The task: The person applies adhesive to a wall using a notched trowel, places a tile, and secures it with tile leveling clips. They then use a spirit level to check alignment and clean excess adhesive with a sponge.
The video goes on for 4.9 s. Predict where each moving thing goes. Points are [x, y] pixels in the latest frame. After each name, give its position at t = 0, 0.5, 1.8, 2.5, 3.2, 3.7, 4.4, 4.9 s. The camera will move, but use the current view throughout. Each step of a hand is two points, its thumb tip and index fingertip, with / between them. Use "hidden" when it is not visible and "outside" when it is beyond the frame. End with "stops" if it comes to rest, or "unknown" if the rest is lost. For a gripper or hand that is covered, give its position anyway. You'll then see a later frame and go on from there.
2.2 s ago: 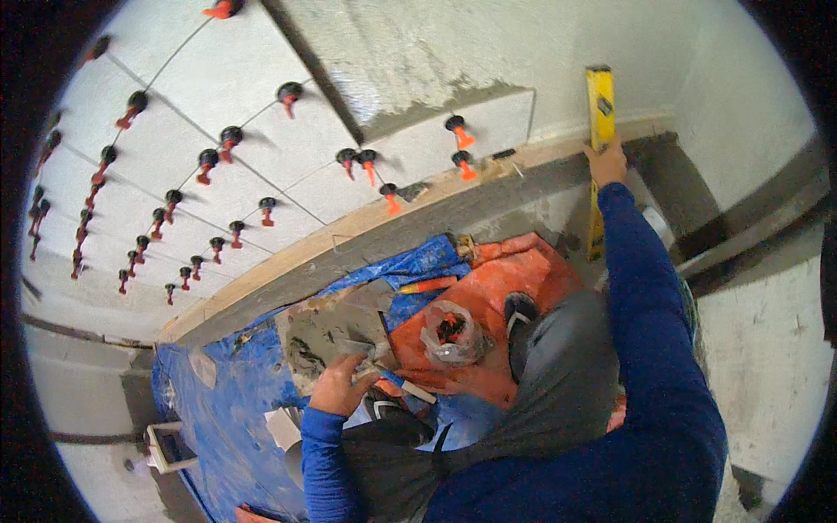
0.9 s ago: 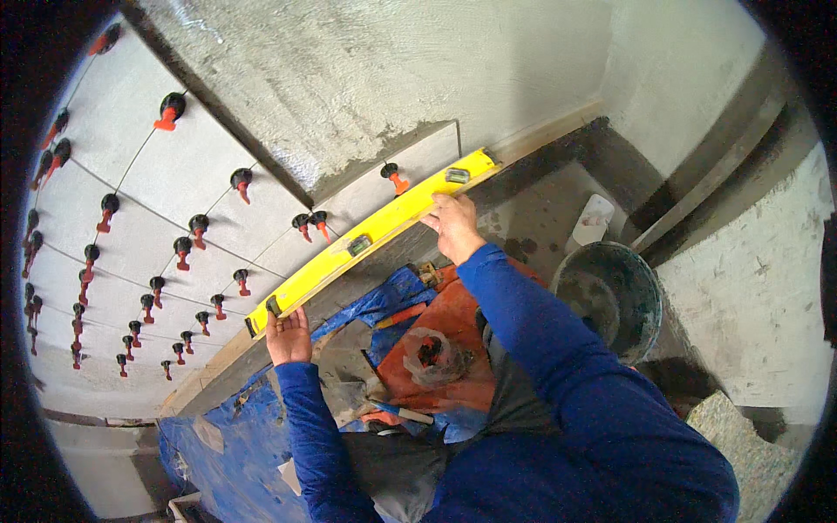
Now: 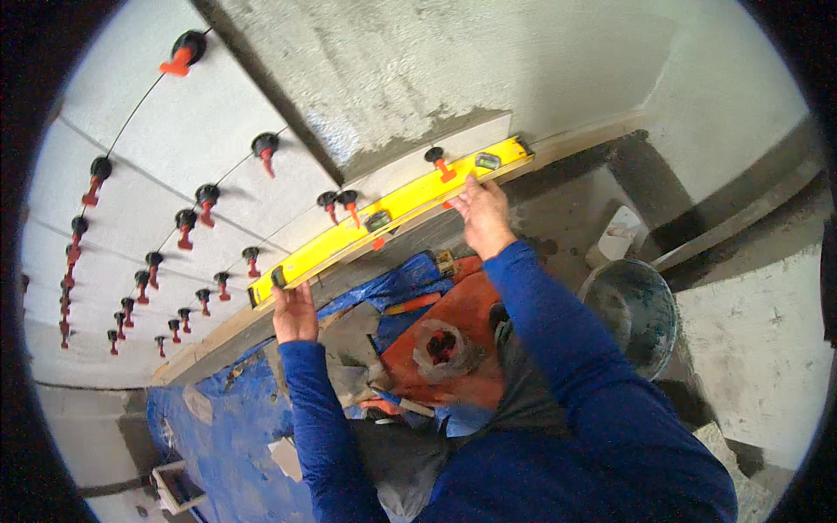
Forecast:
yellow spirit level: [386, 217] [382, 220] [368, 223] stops
left hand: [269, 289]/[279, 274] [277, 292]/[283, 279] [304, 270]/[300, 264] [291, 274]/[297, 267] stops
right hand: [469, 175]/[465, 172] [475, 171]/[471, 172] [451, 181]/[452, 176] [509, 139]/[507, 131] [510, 122]/[504, 128] [508, 121]/[505, 130] [509, 123]/[505, 127] [510, 128]/[508, 124]

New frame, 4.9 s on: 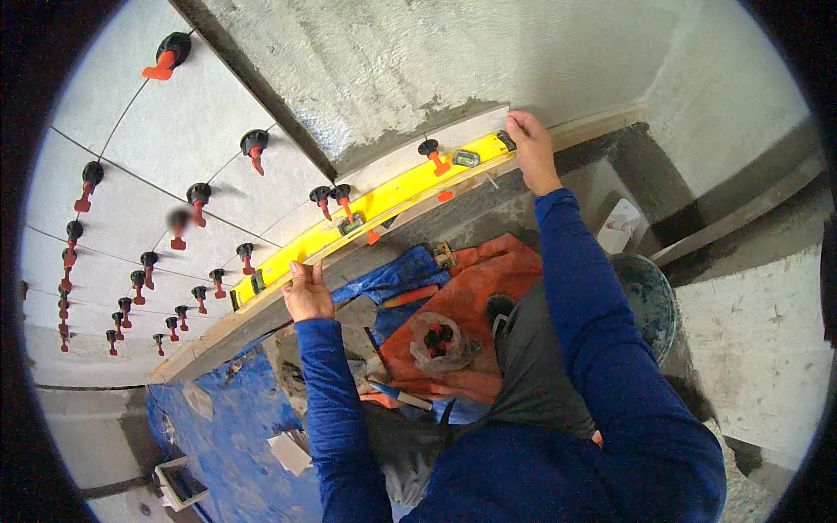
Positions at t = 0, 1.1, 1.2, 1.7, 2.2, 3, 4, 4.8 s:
yellow spirit level: [362, 213] [362, 212] [364, 211] [346, 201] [344, 200] [364, 203] [375, 222] [609, 204]
left hand: [289, 263]/[294, 263] [290, 262]/[294, 260] [291, 261]/[294, 258] [275, 256]/[283, 247] [271, 255]/[279, 245] [294, 252]/[296, 245] [302, 268]/[306, 258] [424, 350]/[430, 337]
right hand: [507, 120]/[505, 116] [510, 120]/[503, 118] [510, 118]/[503, 117] [510, 106]/[499, 106] [507, 105]/[498, 99] [510, 118]/[504, 113] [524, 130]/[543, 118] [712, 101]/[706, 79]

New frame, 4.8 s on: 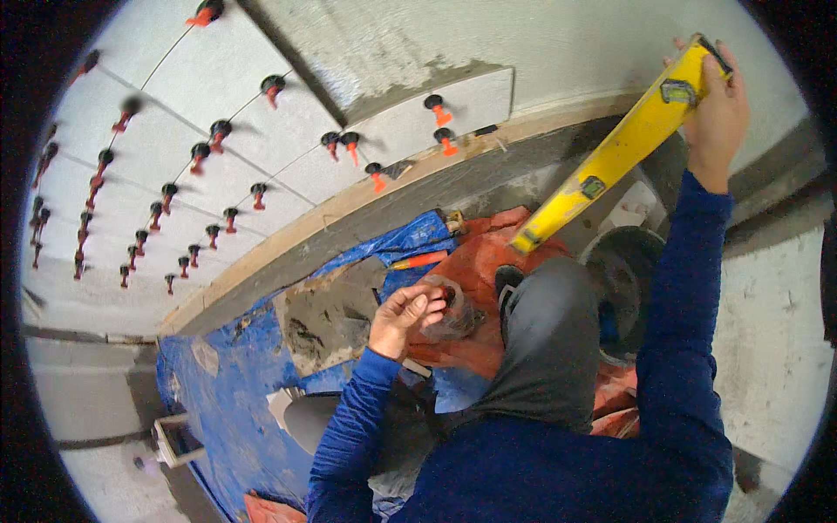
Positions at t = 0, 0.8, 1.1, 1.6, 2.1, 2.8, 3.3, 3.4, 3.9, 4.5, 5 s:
yellow spirit level: [612, 163] [575, 148] stops
trowel with blue and white handle: [411, 365] [411, 365] [411, 365] [411, 365] [411, 365] [323, 350] [286, 351] [282, 354] [351, 249] [573, 76] [579, 82]
left hand: [419, 297]/[427, 288] [243, 362]/[248, 348] [240, 356]/[246, 341] [218, 398]/[220, 386] [394, 379]/[376, 361] [369, 399]/[350, 372] [340, 382]/[324, 363] [338, 378]/[322, 360] [323, 368]/[313, 357] [305, 344]/[301, 343] [280, 361]/[280, 359]
right hand: [707, 59]/[702, 42] [616, 163]/[623, 164] [607, 282]/[612, 271] [645, 272]/[647, 264] [384, 342]/[391, 331] [372, 341]/[373, 325] [339, 332]/[339, 323] [339, 334]/[338, 327] [439, 250]/[425, 217] [597, 109]/[583, 79] [601, 105]/[580, 83]

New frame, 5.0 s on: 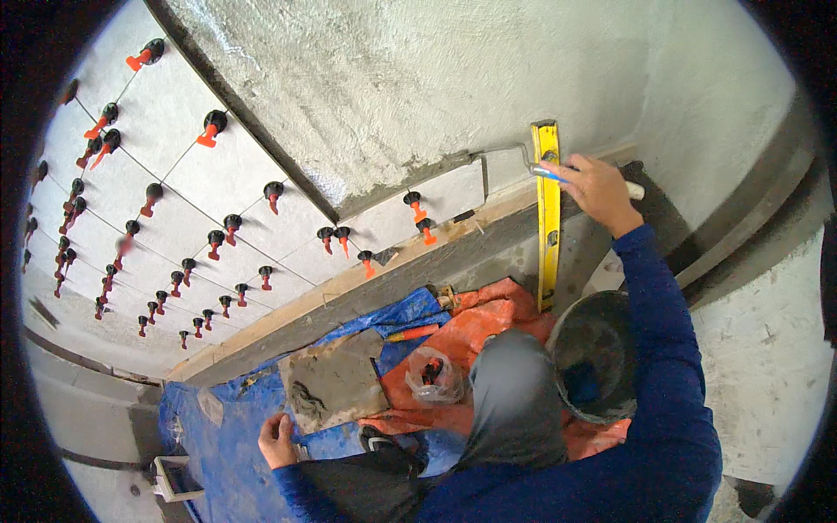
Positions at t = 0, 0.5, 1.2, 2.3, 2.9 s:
trowel with blue and white handle: [536, 169] [533, 173] [544, 170] [543, 147] [547, 131]
left hand: [284, 419]/[283, 417] [273, 421]/[276, 420] [275, 423]/[277, 421] [277, 420]/[278, 418] [501, 216]/[497, 196]
right hand: [564, 182]/[543, 164] [558, 185]/[538, 167] [568, 188]/[551, 166] [567, 153]/[545, 138] [568, 130]/[559, 121]

